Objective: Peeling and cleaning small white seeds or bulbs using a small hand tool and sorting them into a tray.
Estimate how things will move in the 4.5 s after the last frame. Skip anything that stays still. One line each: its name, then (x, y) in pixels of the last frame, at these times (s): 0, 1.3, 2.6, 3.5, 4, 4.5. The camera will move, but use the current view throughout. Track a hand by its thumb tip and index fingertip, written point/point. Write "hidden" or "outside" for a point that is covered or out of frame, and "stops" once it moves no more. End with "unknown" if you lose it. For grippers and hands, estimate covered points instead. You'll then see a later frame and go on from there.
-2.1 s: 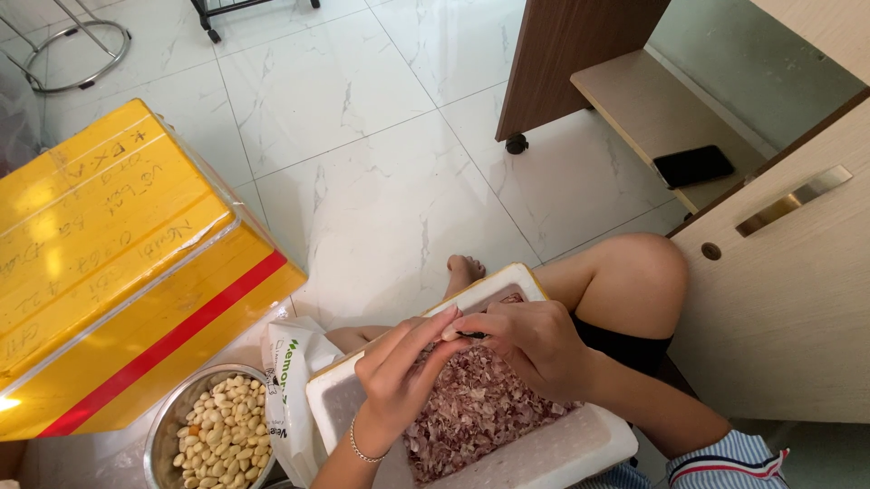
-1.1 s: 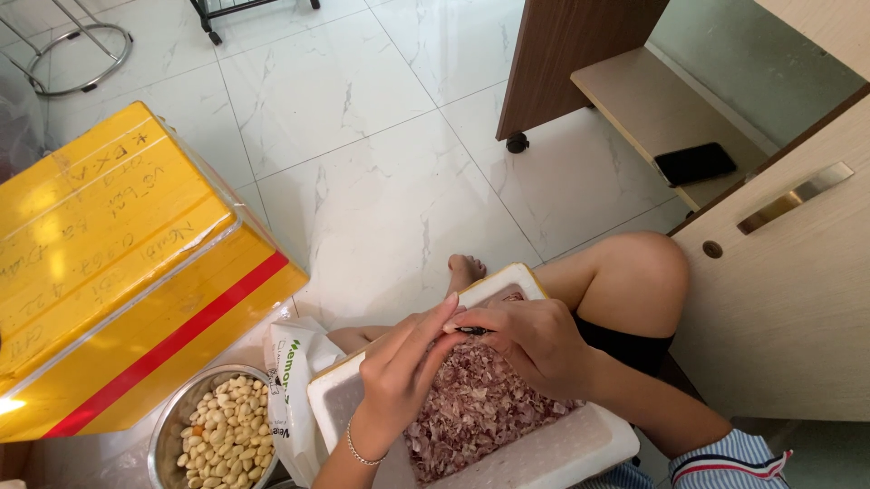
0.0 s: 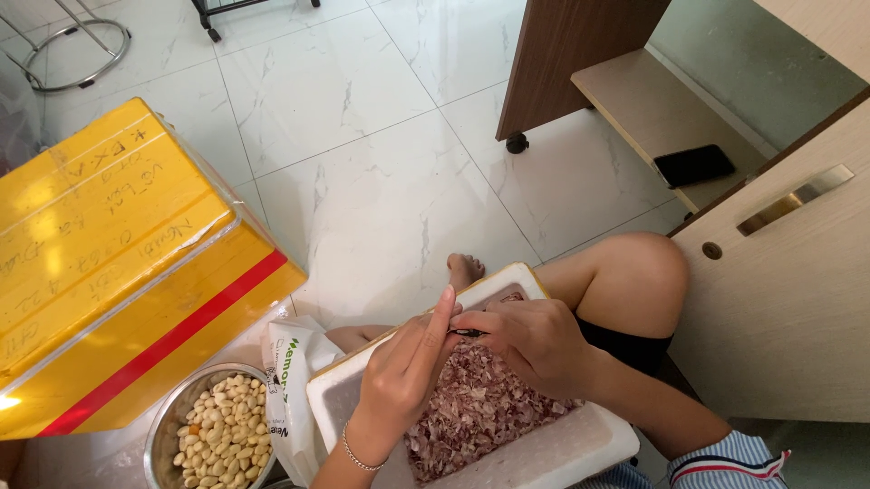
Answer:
left hand: (457, 330)/(449, 297) (462, 334)/(438, 295) (461, 330)/(423, 288) (454, 333)/(413, 283) (462, 340)/(449, 321) (461, 341)/(450, 322)

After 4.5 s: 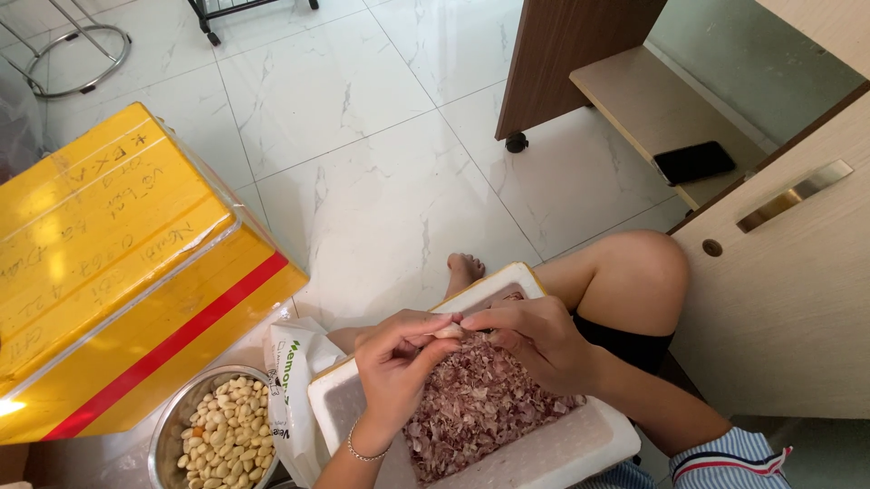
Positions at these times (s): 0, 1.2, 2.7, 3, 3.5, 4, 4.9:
small white garlic clove: (450, 331) (456, 342) (458, 355) (459, 355) (458, 341) (453, 326) (462, 330)
left hand: (459, 341)/(448, 323) (464, 348)/(461, 327) (467, 366)/(449, 296) (467, 365)/(449, 293) (469, 353)/(452, 331) (457, 335)/(454, 315) (463, 339)/(455, 301)
right hand: (501, 331)/(469, 322) (501, 344)/(470, 332) (498, 354)/(461, 345) (496, 354)/(462, 346) (499, 337)/(466, 334) (504, 337)/(467, 327) (507, 328)/(481, 316)

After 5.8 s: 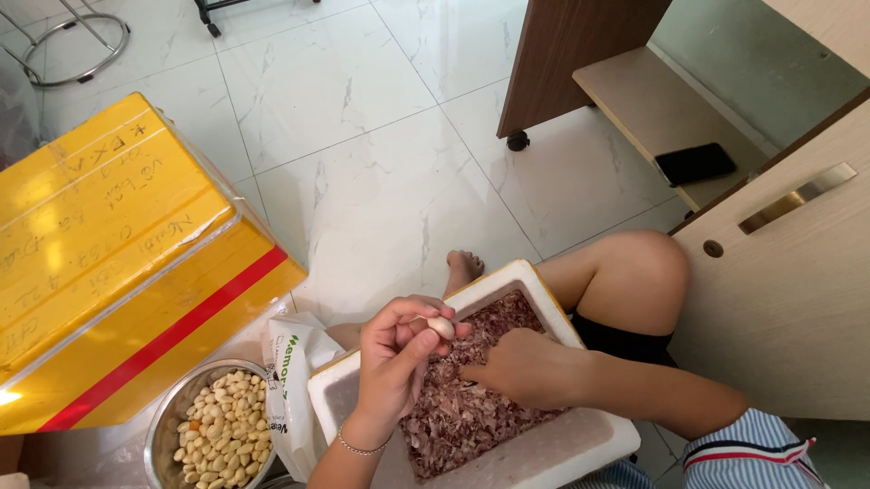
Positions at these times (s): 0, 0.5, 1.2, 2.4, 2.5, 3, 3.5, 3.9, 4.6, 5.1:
small black metal snips: hidden (490, 394) (474, 393) (485, 337) (484, 336) stops
left hand: (435, 332)/(435, 318) (440, 335)/(436, 323) (437, 322)/(437, 302) (457, 337)/(446, 324) (456, 336)/(445, 323) (454, 336)/(443, 324) (451, 330)/(443, 314) stops
right hand: (510, 377)/(485, 381) (515, 387)/(519, 394) (503, 378)/(501, 380) (503, 346)/(471, 325) (504, 346)/(472, 325) (504, 341)/(472, 324) (505, 336)/(469, 320) (501, 341)/(470, 321) (502, 327)/(468, 316) (500, 336)/(472, 319)

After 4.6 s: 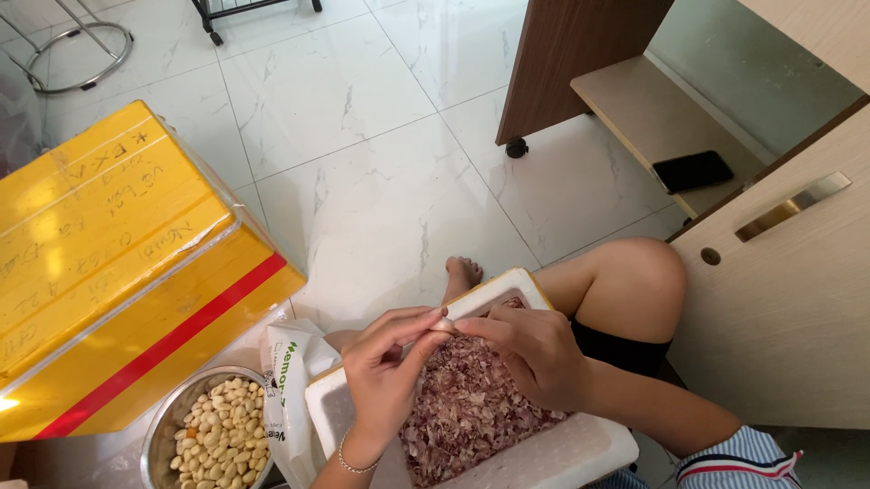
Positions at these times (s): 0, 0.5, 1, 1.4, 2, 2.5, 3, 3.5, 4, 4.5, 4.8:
small black metal snips: (478, 340) (480, 338) hidden hidden hidden hidden hidden hidden hidden (477, 402) (473, 402)
left hand: (444, 335)/(439, 315) (444, 335)/(438, 316) (444, 333)/(441, 312) (440, 326)/(434, 302) (436, 325)/(438, 302) (438, 328)/(440, 302) (439, 329)/(441, 300) (442, 330)/(444, 301) (434, 326)/(429, 293) (429, 327)/(425, 304) (427, 331)/(424, 310)
right hand: (499, 336)/(465, 325) (498, 345)/(469, 328) (498, 332)/(462, 323) (497, 333)/(464, 326) (494, 337)/(458, 328) (496, 334)/(462, 328) (498, 332)/(463, 328) (502, 329)/(469, 321) (497, 354)/(462, 345) (507, 388)/(497, 392) (507, 385)/(496, 388)

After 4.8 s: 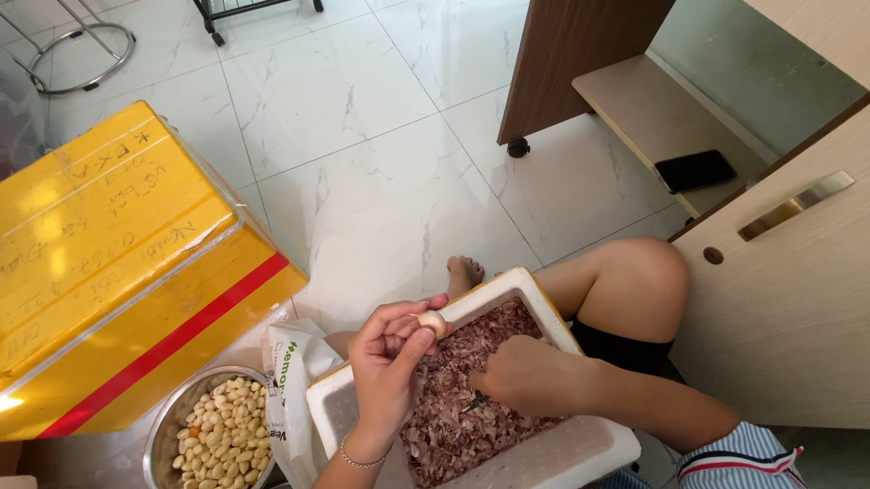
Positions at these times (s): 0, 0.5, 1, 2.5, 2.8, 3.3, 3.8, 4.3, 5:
small white garlic clove: (431, 322) (427, 324) (460, 333) (471, 333) (471, 343) (455, 353) (459, 354) (462, 360) (464, 360)
small black metal snips: (474, 402) (463, 398) (510, 355) (524, 376) (528, 377) (494, 353) (485, 356) stops
left hand: (429, 330)/(426, 309) (422, 333)/(423, 301) (460, 340)/(461, 325) (470, 344)/(472, 316) (477, 353)/(471, 333) (466, 367)/(449, 344) (471, 368)/(451, 348) (476, 373)/(450, 359) (477, 374)/(453, 358)
right hand: (509, 385)/(498, 388) (483, 383)/(484, 387) (482, 351)/(486, 336) (492, 343)/(488, 339) (489, 350)/(492, 346) (504, 365)/(486, 339) (498, 368)/(477, 340) stops

